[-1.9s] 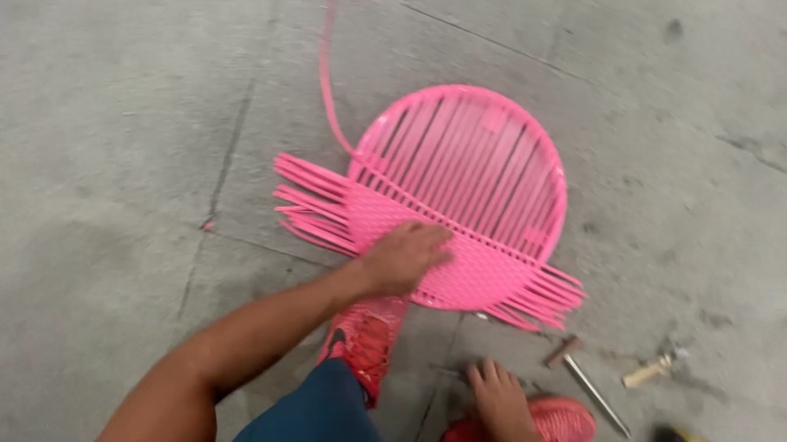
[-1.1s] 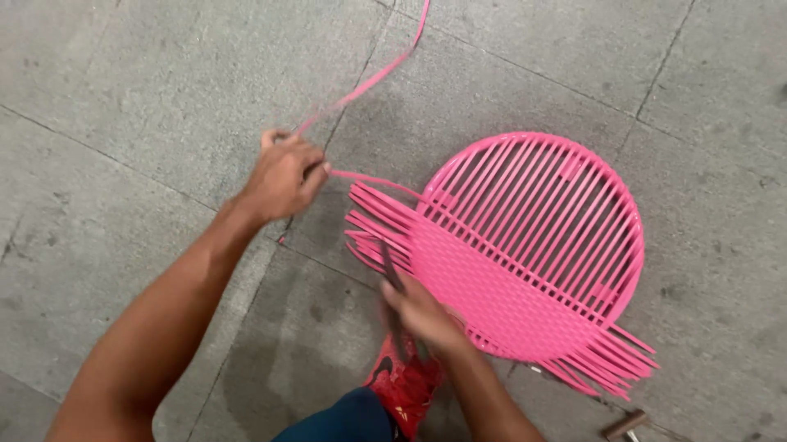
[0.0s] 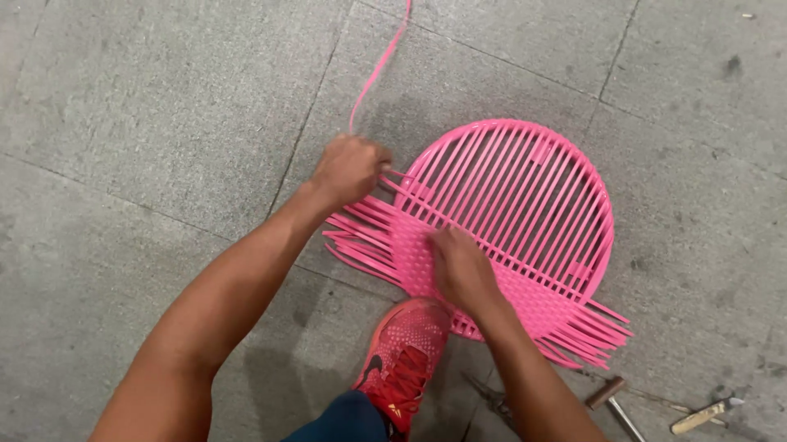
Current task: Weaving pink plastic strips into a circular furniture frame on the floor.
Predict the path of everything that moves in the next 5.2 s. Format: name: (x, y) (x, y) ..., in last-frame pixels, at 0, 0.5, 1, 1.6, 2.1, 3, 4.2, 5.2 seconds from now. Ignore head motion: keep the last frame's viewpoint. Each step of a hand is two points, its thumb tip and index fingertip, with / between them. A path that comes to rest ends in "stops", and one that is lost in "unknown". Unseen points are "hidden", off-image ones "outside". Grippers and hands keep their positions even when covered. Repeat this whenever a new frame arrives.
long pink plastic strip: (355, 113) (354, 107) (319, 87) (329, 89) (52, 121) (427, 104) (660, 115) (110, 82)
left hand: (386, 166)/(383, 168) (386, 164)/(380, 167) (347, 142)/(343, 142) (338, 153)/(339, 157) (74, 124)/(105, 82) (483, 269)/(479, 262) (516, 420)/(491, 401) unknown
right hand: (437, 252)/(432, 247) (415, 178)/(414, 171) (419, 168)/(432, 178) (437, 161)/(429, 178) (548, 306)/(540, 298) (565, 370)/(544, 366) (522, 382)/(516, 353) unknown

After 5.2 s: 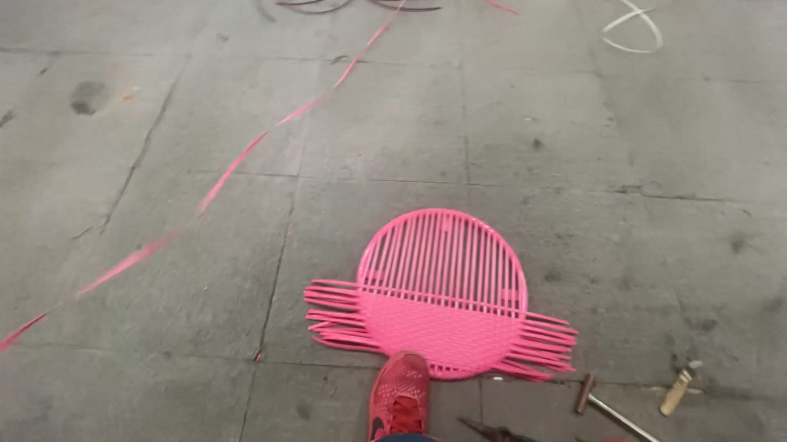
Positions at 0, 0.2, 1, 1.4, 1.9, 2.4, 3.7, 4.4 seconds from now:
long pink plastic strip: (182, 224) (129, 236) (184, 274) (202, 221) (216, 257) (219, 275) (253, 233) (260, 243)

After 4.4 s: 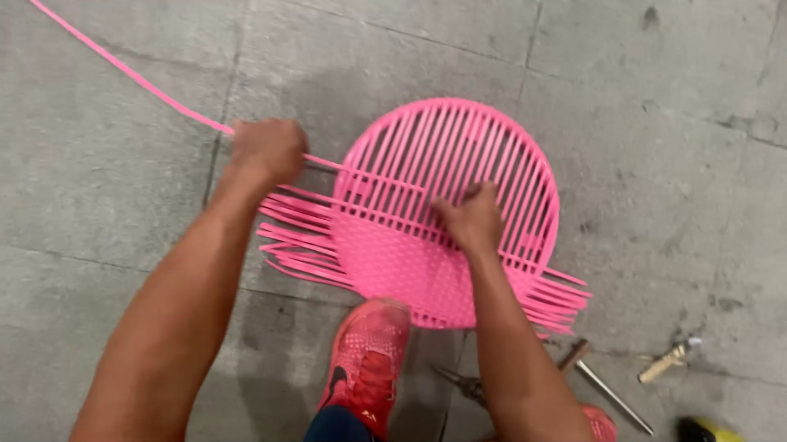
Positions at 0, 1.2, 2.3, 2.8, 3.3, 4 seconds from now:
long pink plastic strip: (203, 120) (227, 123) (244, 127) (254, 130) (250, 125) (340, 180)
left hand: (293, 159)/(301, 162) (316, 173)/(321, 173) (324, 160)/(331, 162) (326, 162)/(328, 162) (316, 160)/(320, 160) (323, 172)/(327, 173)
right hand: (435, 205)/(470, 200) (463, 210)/(498, 203) (528, 233)/(572, 225) (555, 237)/(600, 231) (560, 232)/(554, 233) (626, 296)/(647, 284)

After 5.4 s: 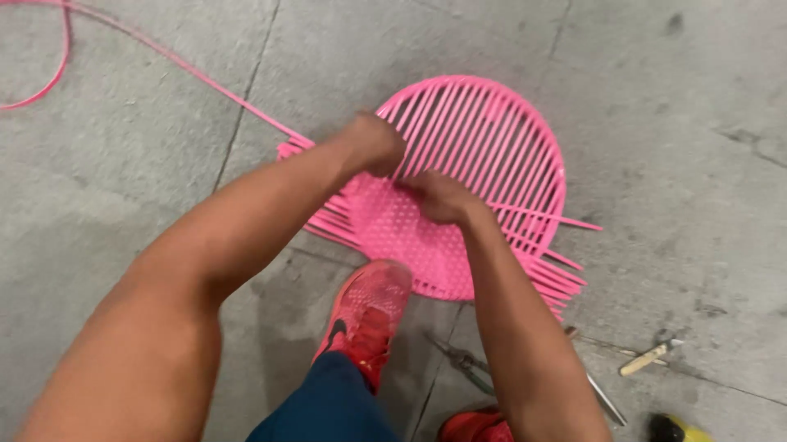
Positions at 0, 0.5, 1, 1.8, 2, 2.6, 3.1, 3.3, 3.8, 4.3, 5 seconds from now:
long pink plastic strip: (273, 123) (295, 127) (313, 134) (330, 126) (308, 117) (150, 27) (85, 80) (75, 94) (121, 75) (130, 73) (161, 51)
green-handled snips: (461, 360) (461, 360) (461, 360) (461, 360) (461, 360) (454, 346) (320, 225) (293, 197) (445, 358) (449, 381) (449, 381)
left hand: (381, 167)/(383, 163) (409, 186)/(425, 188) (448, 221)/(453, 216) (477, 219)/(487, 217) (473, 233)/(491, 219) (317, 107)/(318, 107) (265, 130)/(259, 130) (263, 137)/(256, 132) (316, 118)/(326, 114) (359, 123)/(358, 122) (342, 110)/(338, 106)
right hand: (418, 197)/(392, 184) (482, 206)/(464, 192) (490, 229)/(464, 218) (527, 236)/(509, 228) (525, 248)/(518, 232) (464, 365)/(457, 334) (309, 224)/(298, 236) (292, 173)/(273, 191) (441, 357)/(445, 345) (393, 135)/(388, 133) (412, 134)/(416, 149)

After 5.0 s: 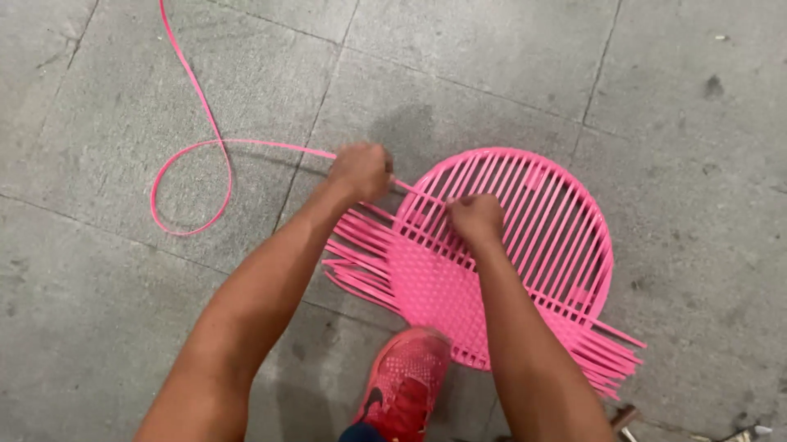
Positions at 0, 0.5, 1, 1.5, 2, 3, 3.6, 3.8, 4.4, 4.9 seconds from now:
long pink plastic strip: (252, 142) (272, 140) (293, 135) (307, 150) (315, 157) (324, 130) (359, 144) (366, 146) (367, 154) (372, 161)
left hand: (390, 178)/(386, 175) (375, 178)/(376, 176) (380, 178)/(383, 174) (385, 174)/(391, 171) (387, 183)/(393, 177) (380, 169)/(385, 164) (395, 183)/(393, 176) (400, 181)/(398, 177) (420, 195)/(420, 197) (415, 221)/(412, 216)
right hand: (452, 196)/(456, 209) (469, 216)/(497, 209) (497, 230)/(529, 221) (537, 244)/(573, 238) (571, 265)/(617, 264) (587, 269)/(623, 259) (631, 302)/(635, 302) (693, 325)/(695, 317) (475, 225)/(458, 208) (475, 247)/(448, 231)

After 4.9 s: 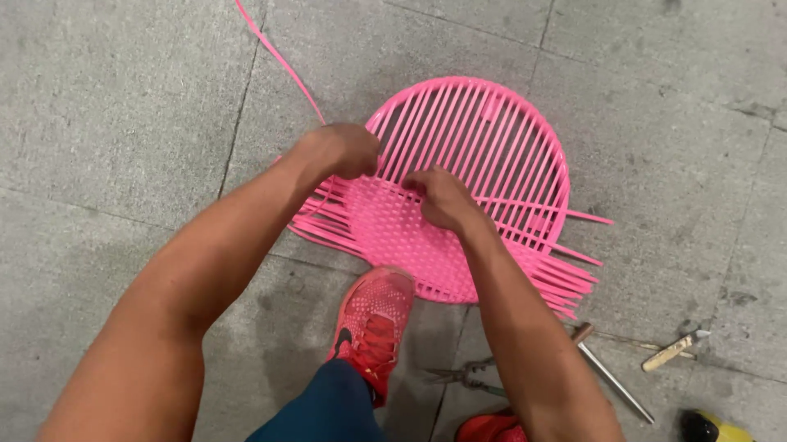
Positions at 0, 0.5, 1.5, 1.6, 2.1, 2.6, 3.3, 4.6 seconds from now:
long pink plastic strip: (316, 110) (327, 147) (338, 155) (339, 154) (342, 151) (338, 147) (340, 135) (326, 109)
left hand: (369, 174)/(366, 169) (401, 188)/(417, 182) (442, 205)/(438, 198) (458, 208)/(458, 201) (465, 208)/(498, 213) (464, 204)/(494, 219) (417, 246)/(436, 230) (330, 169)/(326, 137)
right hand: (433, 197)/(405, 182) (433, 201)/(411, 190) (479, 229)/(459, 215) (477, 222)/(463, 212) (556, 229)/(533, 210) (532, 229)/(516, 225) (513, 286)/(508, 278) (482, 387)/(478, 360)

